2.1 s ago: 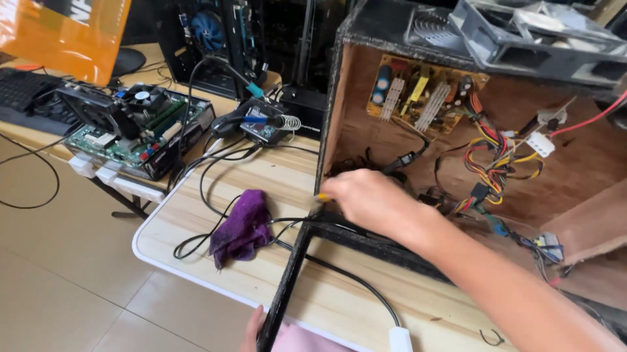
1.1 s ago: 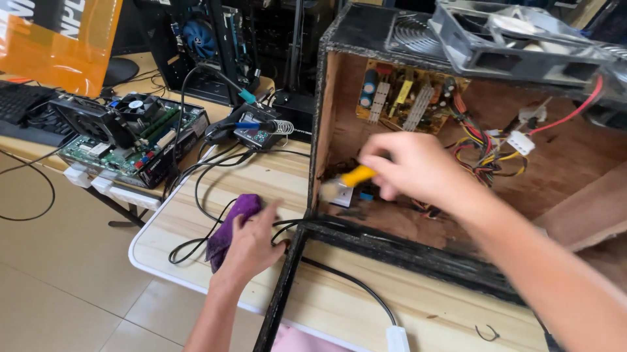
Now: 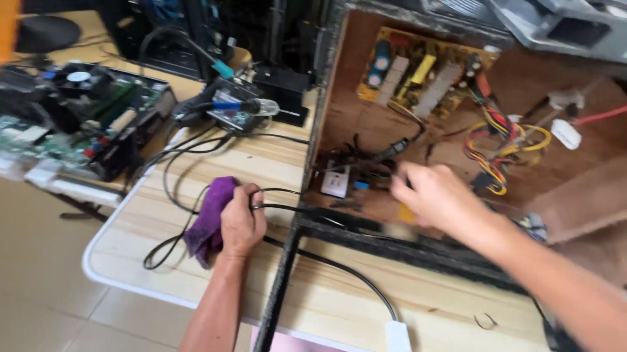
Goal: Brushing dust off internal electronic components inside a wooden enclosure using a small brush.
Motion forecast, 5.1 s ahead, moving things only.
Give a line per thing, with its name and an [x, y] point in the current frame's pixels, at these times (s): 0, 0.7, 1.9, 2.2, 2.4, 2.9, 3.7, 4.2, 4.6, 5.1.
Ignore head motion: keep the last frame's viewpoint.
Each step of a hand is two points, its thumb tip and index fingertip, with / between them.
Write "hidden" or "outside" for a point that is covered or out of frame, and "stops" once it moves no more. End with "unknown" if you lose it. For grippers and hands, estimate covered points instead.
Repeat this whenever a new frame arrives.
yellow-handled brush: [406, 210] hidden [356, 199] [363, 168] [355, 144] [359, 58] [352, 60] [401, 67] [378, 57] [383, 79]
thin black cable: [323, 218] [334, 221] [328, 233] [325, 241] [322, 244] [323, 243] [314, 246] stops
left hand: [258, 193]/[257, 189] [246, 191]/[264, 197] [243, 188]/[264, 194] [259, 189]/[270, 197] [262, 191]/[268, 198] [266, 191]/[269, 200] [272, 195]/[269, 207] stops
right hand: [392, 185]/[405, 191] [503, 223]/[506, 221] [350, 173]/[354, 179] [361, 177]/[365, 165] [359, 140]/[357, 141] [356, 86]/[353, 67] [343, 89]/[339, 76] [392, 111]/[386, 92] [375, 92]/[370, 75] [378, 66]/[376, 54]

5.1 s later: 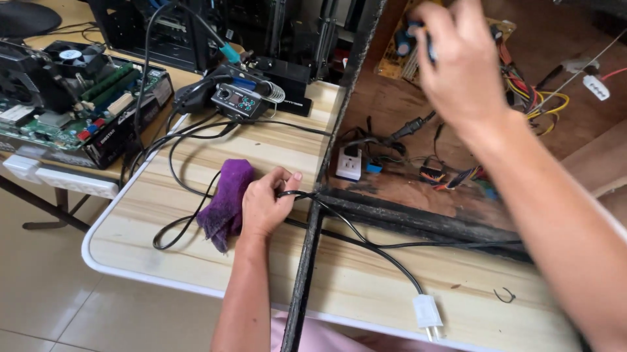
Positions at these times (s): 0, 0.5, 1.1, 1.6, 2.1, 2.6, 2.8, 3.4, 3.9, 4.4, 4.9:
yellow-handled brush: [427, 41] [558, 38] [469, 1] [372, 68] [430, 119] [436, 178] [541, 201] [583, 76] [570, 83] outside [502, 39]
thin black cable: [346, 220] [349, 221] [349, 221] [348, 222] [355, 222] [361, 224] [366, 221] [370, 224] [368, 219] [375, 227] [364, 228]
right hand: [423, 28]/[422, 14] [552, 30]/[548, 31] [464, 7]/outside [361, 99]/[365, 85] [424, 144]/[422, 125] [433, 210]/[430, 202] [563, 233]/[570, 211] [603, 87]/[606, 92] [584, 88]/[590, 92] outside [493, 65]/[491, 46]

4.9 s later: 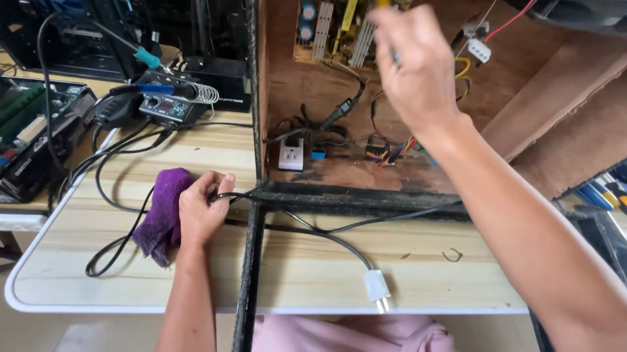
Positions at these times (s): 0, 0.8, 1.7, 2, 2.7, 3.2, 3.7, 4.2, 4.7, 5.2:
yellow-handled brush: [383, 6] [443, 25] [455, 49] [434, 140] [403, 147] [431, 156] [391, 148] [418, 128] [451, 100] [405, 138]
thin black cable: [293, 216] [291, 215] [292, 215] [289, 215] [312, 226] stops
short black power cord with connector: [342, 110] [342, 110] [342, 110] [342, 110] [342, 110] [355, 121] [363, 112] [358, 110] [340, 91] [342, 92]
left hand: [230, 177]/[223, 197] [230, 176]/[223, 196] [228, 179]/[226, 190] [230, 178]/[222, 196] [302, 175]/[300, 142] [339, 139]/[332, 149] [338, 140]/[337, 146] [338, 130]/[339, 142] [326, 93]/[325, 116] [325, 95]/[329, 118]
right hand: [382, 34]/[373, 15] [434, 63]/[427, 47] [476, 39]/[471, 39] [455, 166]/[452, 151] [415, 152]/[408, 141] [450, 184]/[439, 158] [412, 177]/[402, 154] [448, 147]/[430, 126] [473, 127]/[463, 107] [421, 167]/[410, 147]

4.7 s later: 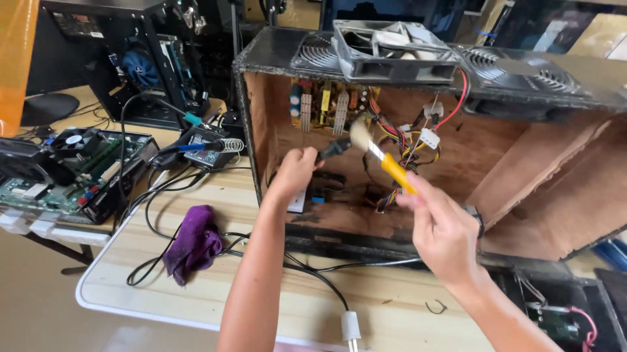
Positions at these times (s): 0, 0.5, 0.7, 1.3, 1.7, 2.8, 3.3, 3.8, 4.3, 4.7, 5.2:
yellow-handled brush: [396, 172] [372, 196] [353, 195] [363, 203] [387, 216] [355, 203] [343, 196] [312, 198] [318, 213] [298, 200] [310, 208]
short black power cord with connector: [334, 149] [336, 149] [334, 147] [336, 149] [337, 167] stops
left hand: [318, 152]/[320, 169] [317, 154]/[322, 171] [314, 152]/[319, 168] [320, 156]/[316, 180] [285, 185]/[289, 192] [271, 209]/[281, 186] [274, 211]/[280, 183] [275, 210]/[279, 182] [272, 210]/[279, 185] [263, 206]/[277, 183] [260, 204]/[277, 185]
right hand: [416, 194]/[404, 178] [387, 221]/[373, 204] [373, 219]/[359, 201] [377, 217]/[370, 205] [398, 235]/[391, 215] [357, 206]/[354, 203] [346, 199]/[341, 195] [313, 204]/[309, 199] [327, 209]/[322, 207] [301, 190]/[297, 196] [314, 197]/[309, 203]

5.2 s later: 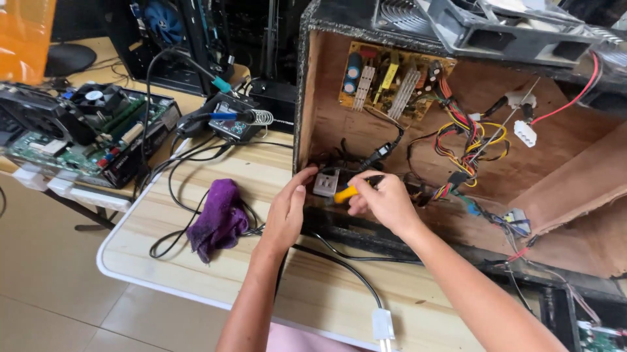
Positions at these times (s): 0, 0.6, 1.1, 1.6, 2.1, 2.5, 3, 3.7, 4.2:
yellow-handled brush: [346, 194] [347, 188] [401, 195] [337, 201] [356, 185] [352, 178] [372, 167] [379, 188] [399, 170]
small white power socket: [325, 183] [321, 180] [317, 176] [317, 178] [315, 182] [312, 185] [316, 186] [323, 184] [324, 183]
left hand: [297, 186]/[316, 167] [292, 182]/[313, 164] [293, 180]/[314, 167] [295, 183]/[314, 167] [295, 184]/[315, 166] [297, 184]/[316, 167] [309, 190]/[319, 167] stops
right hand: [352, 183]/[345, 188] [362, 174]/[351, 179] [414, 203]/[407, 193] [341, 204]/[333, 200] [360, 188]/[355, 185] [348, 177]/[345, 172] [383, 159]/[380, 160] [386, 194]/[379, 185] [409, 166]/[402, 163]

